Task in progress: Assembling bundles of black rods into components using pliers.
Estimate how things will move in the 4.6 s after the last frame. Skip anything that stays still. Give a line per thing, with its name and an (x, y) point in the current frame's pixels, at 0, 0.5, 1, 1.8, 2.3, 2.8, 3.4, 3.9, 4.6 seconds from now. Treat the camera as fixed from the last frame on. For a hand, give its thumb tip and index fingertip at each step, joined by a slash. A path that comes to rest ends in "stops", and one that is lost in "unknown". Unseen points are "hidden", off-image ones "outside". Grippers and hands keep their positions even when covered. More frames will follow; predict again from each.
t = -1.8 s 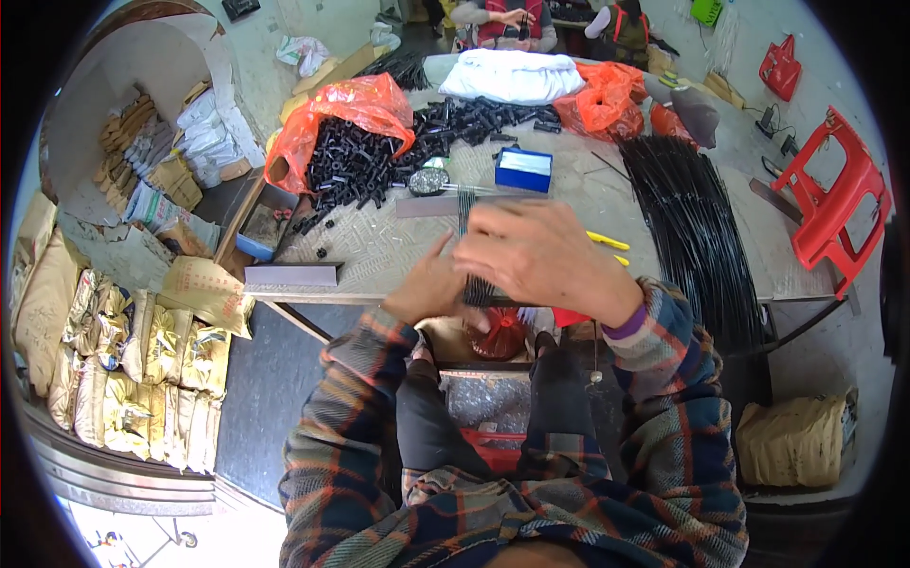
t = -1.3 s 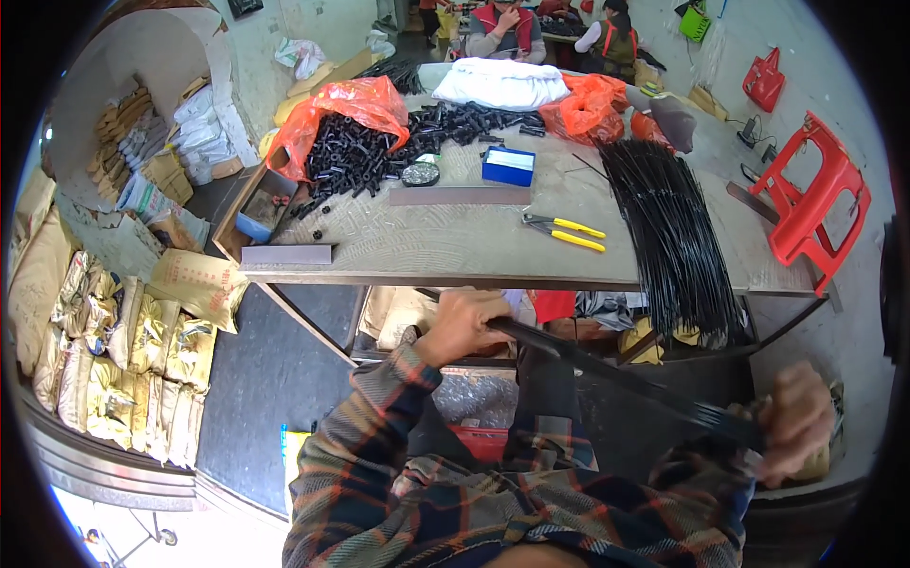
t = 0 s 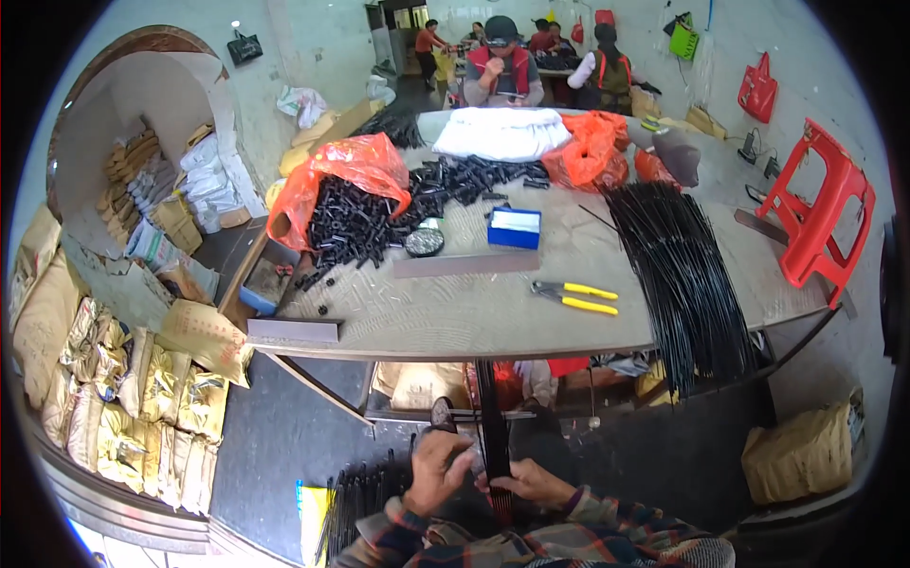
bundle of black rods threaded with wire: (493, 433) (489, 463) (475, 479) (457, 457) (461, 483) (485, 488) (497, 493) stops
short black plastic notched cap: hidden hidden hidden hidden (374, 255) (468, 390) (480, 402) (476, 406) (476, 420)
black plastic runner tube: hidden hidden hidden hidden hidden (485, 371) (488, 375) (482, 381) (481, 391)
left hand: (490, 471)/(483, 451) (469, 458)/(508, 445) (477, 426)/(488, 435) (458, 408)/(468, 417) (455, 420)/(475, 430) (459, 422)/(475, 425) (476, 444)/(478, 434) (485, 452)/(472, 426) (483, 444)/(473, 428)
right hand: (492, 483)/(487, 482) (508, 413)/(473, 414) (422, 230)/(418, 217) (415, 193)/(413, 191) (371, 270)/(367, 259) (468, 393)/(463, 385) (472, 395)/(471, 391) (462, 408)/(475, 400) (462, 420)/(473, 405)

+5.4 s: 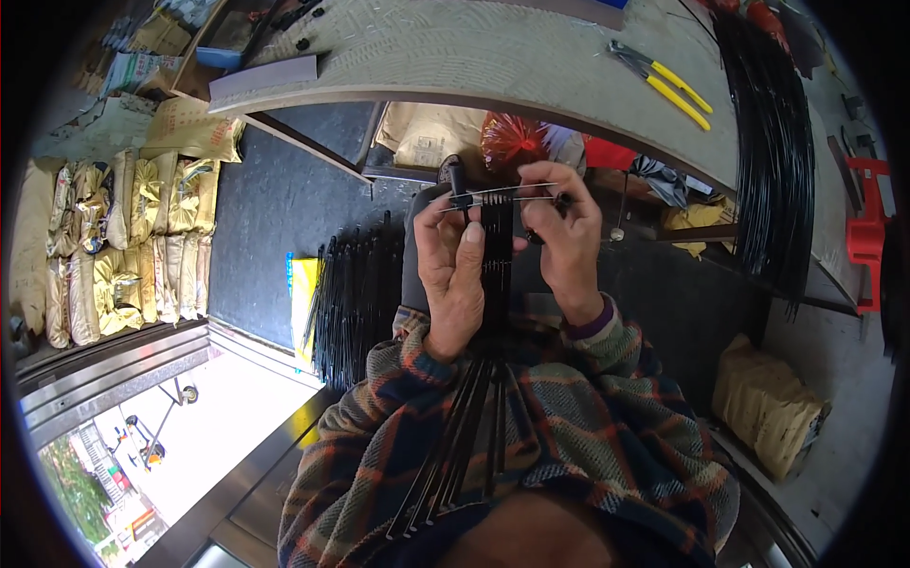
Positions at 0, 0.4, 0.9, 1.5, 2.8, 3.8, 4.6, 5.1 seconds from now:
bundle of black rods threaded with wire: (492, 312) (482, 312) (487, 314) (488, 328) (481, 329) (476, 330) stops
short black plastic notched cap: (458, 185) (431, 193) (435, 201) (435, 207) (432, 223) (470, 207) (461, 218) hidden
black plastic runner tube: (559, 207) (544, 229) (527, 229) (512, 246) (501, 249) (457, 154) (454, 170) (402, 178)
left hand: (476, 231)/(458, 197) (451, 230)/(431, 205) (442, 233)/(425, 208) (433, 234)/(439, 207) (431, 253)/(433, 223) (473, 228)/(467, 210) (465, 233)/(460, 201) (404, 235)/(421, 200)
right hand: (526, 199)/(523, 179) (483, 235)/(497, 185) (471, 242)/(465, 229) (466, 249)/(463, 227) (458, 260)/(454, 250) (446, 181)/(416, 124) (456, 210)/(443, 120) (445, 233)/(456, 224)

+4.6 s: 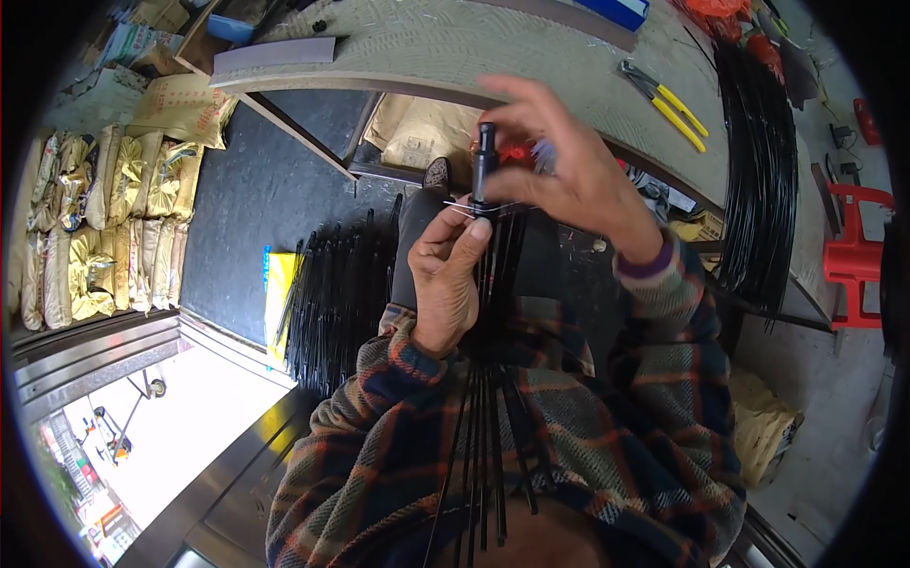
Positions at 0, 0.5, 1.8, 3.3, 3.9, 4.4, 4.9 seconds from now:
bundle of black rods threaded with wire: (492, 324) (487, 326) (491, 330) (392, 215) (367, 257) (369, 261) (370, 265)
black plastic runner tube: (485, 163) (426, 165) (400, 176) (410, 152) (351, 199) (341, 210) (340, 218)
left hand: (486, 227)/(481, 195) (426, 223)/(440, 191) (405, 230)/(428, 195) (430, 207)/(410, 166) (363, 239)/(357, 218) (367, 238)/(364, 214) (365, 247)/(360, 231)
right hand: (490, 201)/(484, 112) (468, 225)/(476, 217) (448, 241)/(445, 225) (440, 219)/(451, 204) (401, 242)/(405, 223) (394, 246)/(401, 229) (393, 261)/(400, 241)

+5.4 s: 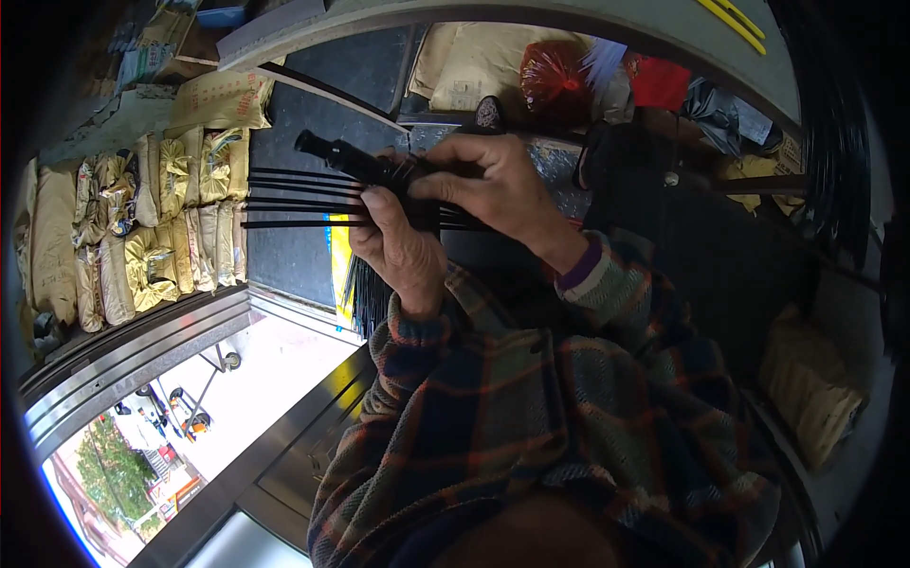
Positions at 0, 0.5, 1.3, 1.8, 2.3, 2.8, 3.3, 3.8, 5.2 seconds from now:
bundle of black rods threaded with wire: (384, 206) (375, 204) (363, 227) (371, 241) (402, 191) (449, 163) (438, 202) (466, 199) (505, 292)
yellow-handled pliers: (725, 17) (725, 17) (725, 17) (725, 17) (725, 17) outside (592, 122) (598, 180) (625, 294)
black plastic runner tube: (343, 158) (348, 165) (347, 203) (368, 220) (393, 168) (465, 142) (459, 187) (486, 183) (529, 279)
left hand: (361, 194)/(383, 158) (373, 194)/(385, 163) (373, 238)/(408, 187) (399, 251)/(428, 203) (467, 172)/(444, 148) (514, 169)/(501, 161) (502, 199)/(483, 186) (507, 203)/(489, 183) (546, 341)/(575, 257)
right hand: (415, 195)/(418, 178) (425, 199)/(433, 184) (427, 226)/(441, 211) (436, 233)/(433, 176) (485, 180)/(460, 138) outside (613, 110)/(575, 84) (607, 157)/(605, 145) (675, 302)/(629, 285)

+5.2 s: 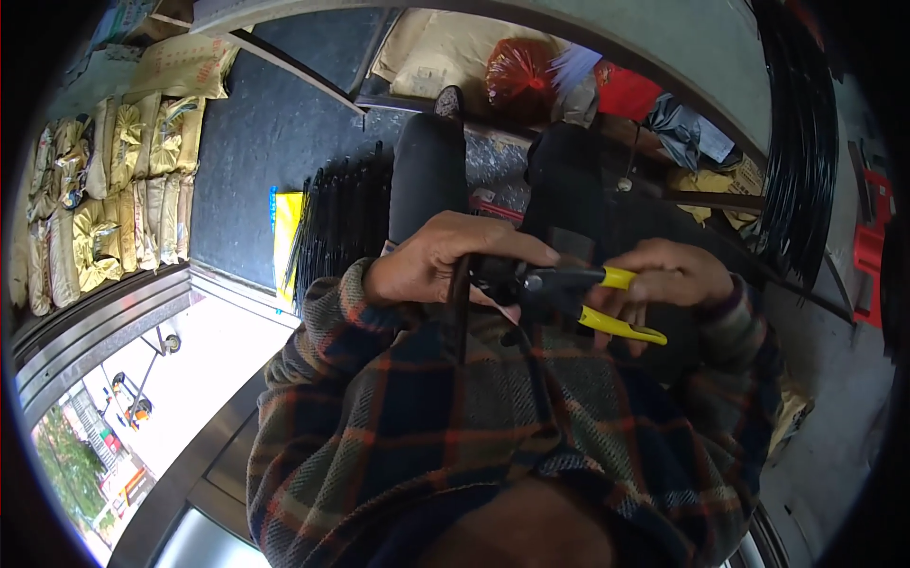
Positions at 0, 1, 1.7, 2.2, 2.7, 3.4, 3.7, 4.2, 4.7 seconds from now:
bundle of black rods threaded with wire: (469, 287) (429, 223) (356, 228) (356, 217) (372, 232) (364, 211) (362, 190) (365, 126) (342, 157)
yellow-handled pliers: (583, 295) (528, 218) (537, 164) (519, 196) (539, 220) (523, 181) (520, 189) (479, 223) (499, 163)
black plastic runner tube: (493, 275) (451, 198) (373, 211) (368, 191) (400, 210) (383, 186) (398, 167) (416, 91) (346, 112)
left hand: (506, 336)/(540, 258) (497, 247)/(475, 165) (442, 213)/(402, 118) (440, 209)/(403, 122) (474, 272)/(475, 182) (455, 222)/(450, 168) (384, 191)/(444, 144) (365, 118)/(468, 133) (329, 157)/(408, 119)
right hand: (631, 307)/(587, 288) (527, 241)/(534, 215) (522, 151)/(501, 114) (532, 194)/(534, 178) (564, 253)/(559, 197) (586, 194)/(557, 163) (564, 202)/(549, 178) (536, 249)/(497, 272) (521, 189)/(497, 138)

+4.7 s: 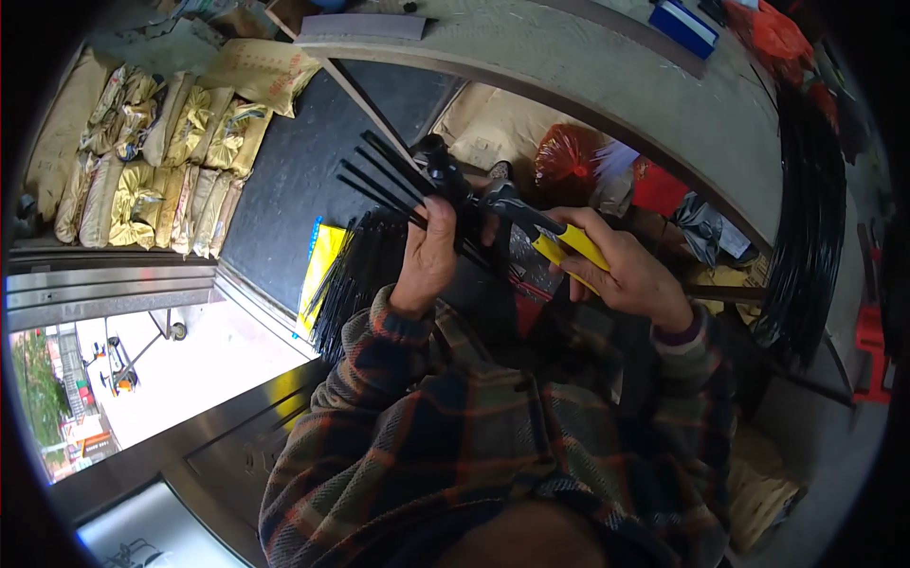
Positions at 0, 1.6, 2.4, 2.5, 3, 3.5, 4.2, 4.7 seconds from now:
bundle of black rods threaded with wire: (431, 206) (432, 204) (446, 201) (444, 194) (447, 206) (478, 262) (439, 246) (441, 240)
yellow-handled pliers: (552, 237) (595, 102) outside outside (608, 131) (624, 206) (579, 248) (581, 224)
black plastic runner tube: (442, 170) (393, 177) (453, 187) (445, 180) (490, 176) (517, 236) (467, 219) (461, 216)
left hand: (428, 202)/(484, 188) (393, 185)/(446, 171) (443, 185)/(483, 192) (436, 180)/(478, 187) (463, 188)/(514, 189) (516, 266)/(535, 233) (456, 244)/(508, 232) (459, 244)/(507, 212)
right hand: (563, 261)/(550, 218) (568, 134)/(577, 130) outside outside (519, 187)/(527, 188) (534, 245)/(543, 244) (618, 252)/(604, 235) (628, 217)/(615, 185)

